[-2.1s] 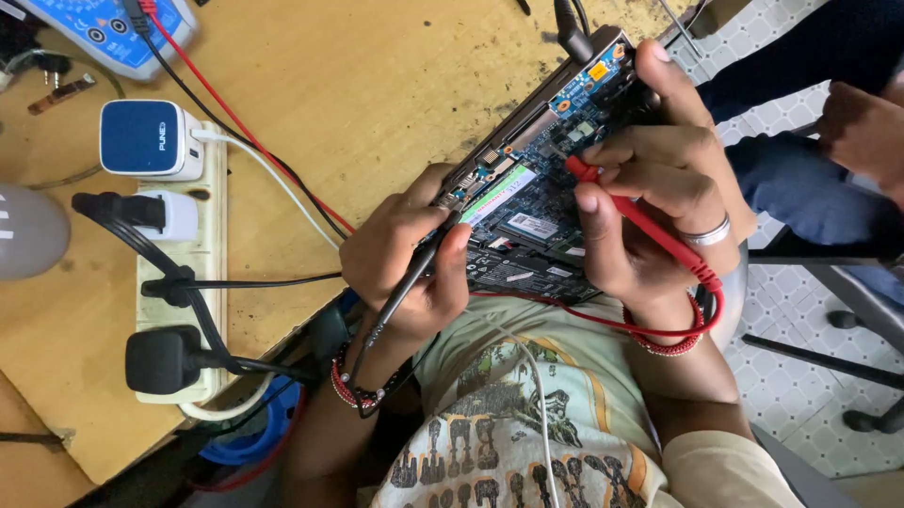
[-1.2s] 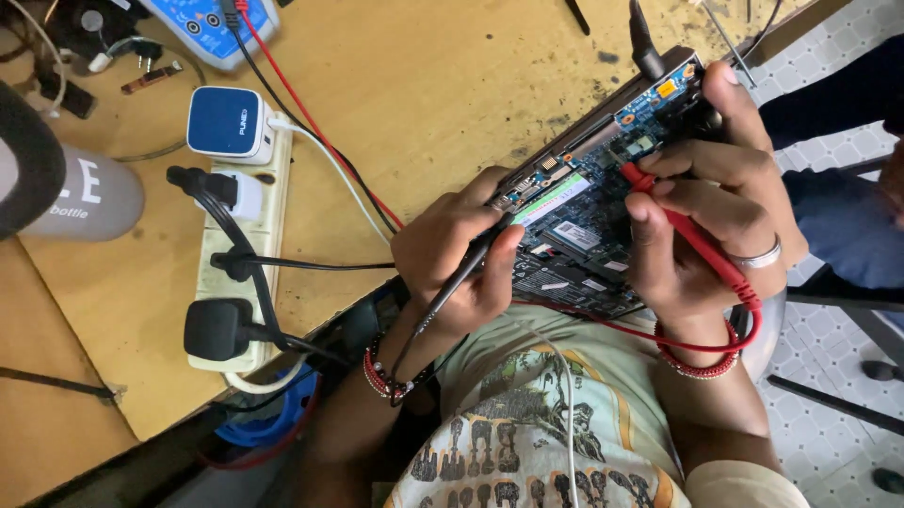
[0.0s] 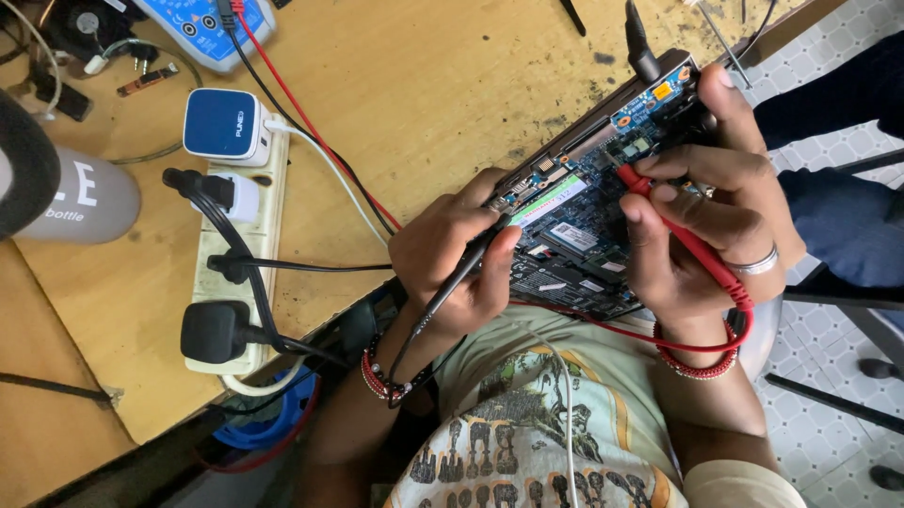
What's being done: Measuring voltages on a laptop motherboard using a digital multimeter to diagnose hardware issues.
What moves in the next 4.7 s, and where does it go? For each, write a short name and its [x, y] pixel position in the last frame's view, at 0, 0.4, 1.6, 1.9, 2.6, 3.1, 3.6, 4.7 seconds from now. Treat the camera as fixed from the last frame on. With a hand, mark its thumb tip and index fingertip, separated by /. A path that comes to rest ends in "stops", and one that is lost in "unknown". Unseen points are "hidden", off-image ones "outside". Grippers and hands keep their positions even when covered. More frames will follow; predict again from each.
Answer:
opened laptop with exposed motherboard: [620, 205] [620, 205] [619, 205] [620, 205] [639, 212] stops
red multimeter probe: [684, 234] [685, 234] [684, 235] [685, 234] [629, 472] outside outside [783, 276]
left hand: [513, 232]/[492, 222] [512, 232]/[493, 220] [512, 233]/[492, 221] [514, 233]/[493, 223] [515, 238]/[493, 223] [515, 239]/[497, 221] [518, 231]/[491, 256] [513, 237]/[498, 223]
right hand: [642, 204]/[664, 208] [643, 204]/[664, 206] [643, 206]/[666, 210] [645, 206]/[668, 212] [715, 507]/outside outside outside [764, 200]/[723, 204]

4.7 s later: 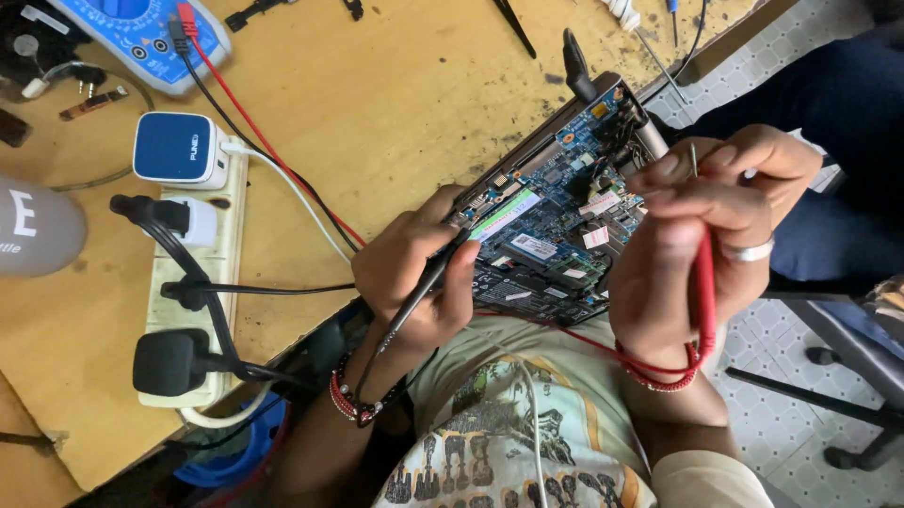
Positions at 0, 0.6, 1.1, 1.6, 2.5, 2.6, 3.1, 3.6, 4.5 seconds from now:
red multimeter probe: [703, 268] [663, 222] [636, 229] [631, 228] stops
right hand: [681, 201]/[652, 207] [615, 198]/[643, 190] [578, 205]/[604, 194] [574, 204]/[600, 199] [575, 205]/[599, 198] [575, 206]/[600, 196] [569, 203]/[595, 199] [574, 206]/[598, 199] [573, 212]/[596, 198]

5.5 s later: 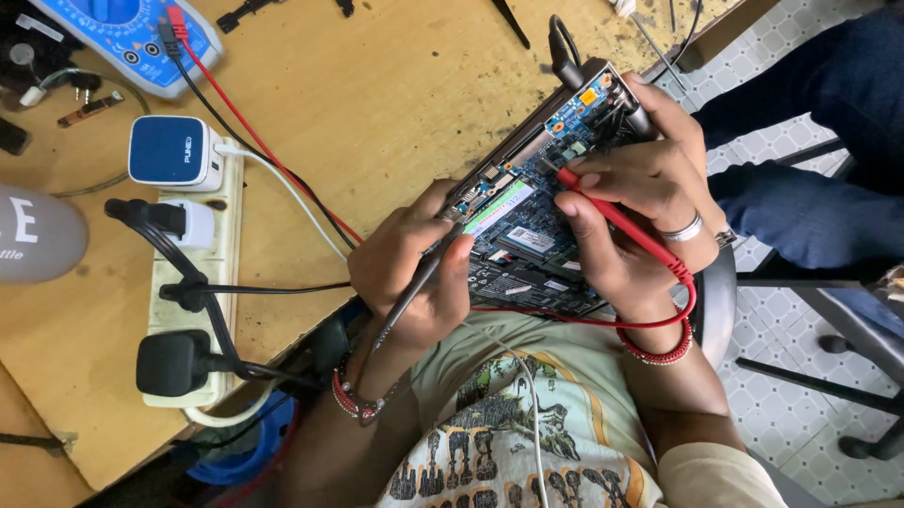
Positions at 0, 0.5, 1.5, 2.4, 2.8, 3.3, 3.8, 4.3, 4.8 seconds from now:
opened laptop with exposed motherboard: [573, 205] [572, 212] [577, 222] stops
red multimeter probe: [621, 222] [616, 226] [615, 233] [615, 234] [618, 239] [619, 239] [629, 233] stops
right hand: [564, 194]/[588, 185] [563, 198]/[585, 192] [561, 200]/[583, 202] [558, 199]/[581, 200] [567, 210]/[586, 205] [576, 207]/[591, 204] [573, 213]/[589, 194] [590, 228]/[594, 195] [583, 223]/[583, 192]

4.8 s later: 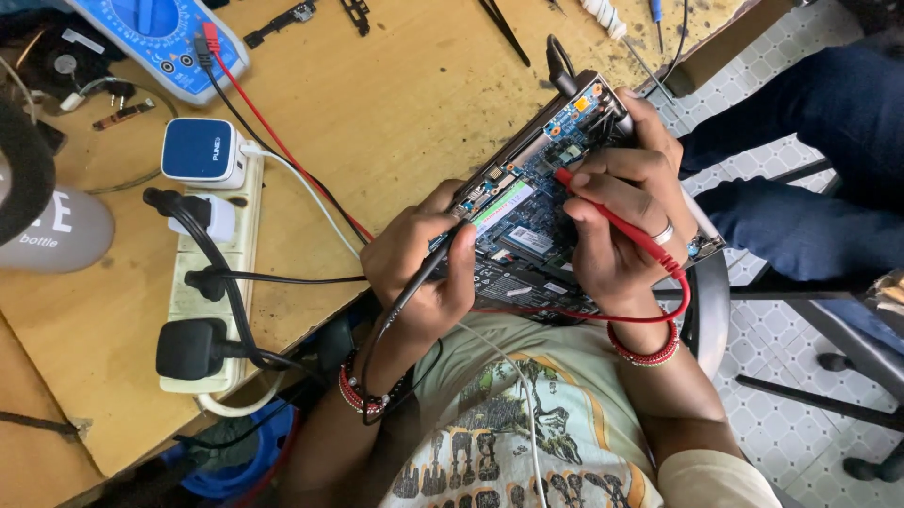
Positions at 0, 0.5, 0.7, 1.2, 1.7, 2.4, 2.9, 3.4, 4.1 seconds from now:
red multimeter probe: [620, 223] [616, 225] [615, 225] [615, 225] [648, 224] [560, 285] [579, 267] [570, 267] [560, 283]
right hand: [577, 209]/[577, 184] [574, 205]/[574, 188] [575, 205]/[572, 191] [576, 206]/[573, 185] [618, 211]/[624, 192] [512, 283]/[520, 264] [543, 266]/[535, 251] [529, 267]/[528, 252] [518, 269]/[516, 262]

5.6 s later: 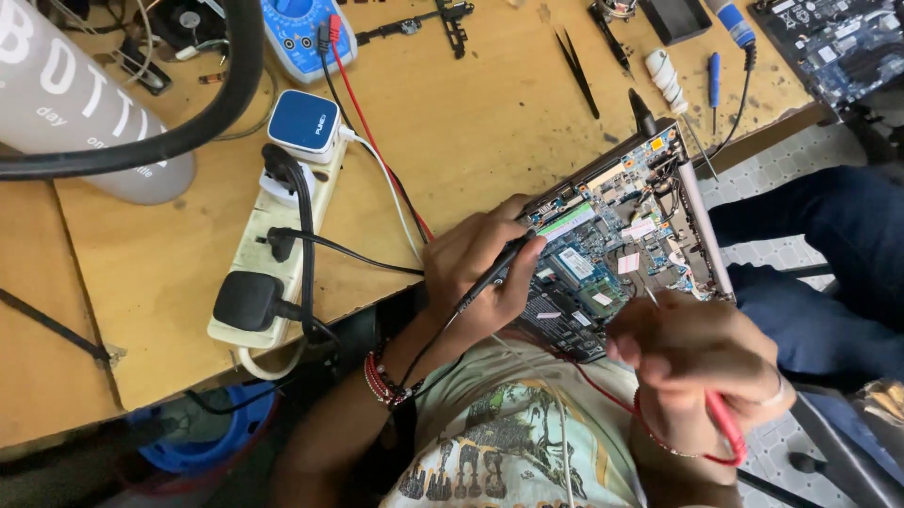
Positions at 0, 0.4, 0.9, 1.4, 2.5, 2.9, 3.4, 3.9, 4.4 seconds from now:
red multimeter probe: [713, 402] hidden hidden hidden [723, 306] [705, 292] [714, 294] [695, 294] [703, 292]

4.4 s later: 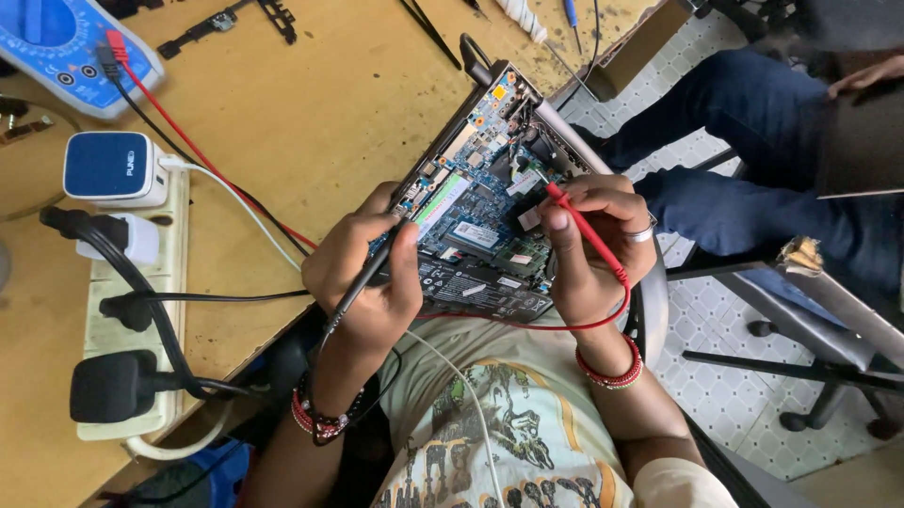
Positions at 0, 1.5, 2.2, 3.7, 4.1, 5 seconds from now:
right hand: [553, 210]/[575, 208] [547, 215]/[552, 217] [547, 213]/[552, 216] [557, 218]/[560, 217] [558, 218]/[564, 217] [569, 231]/[552, 196]

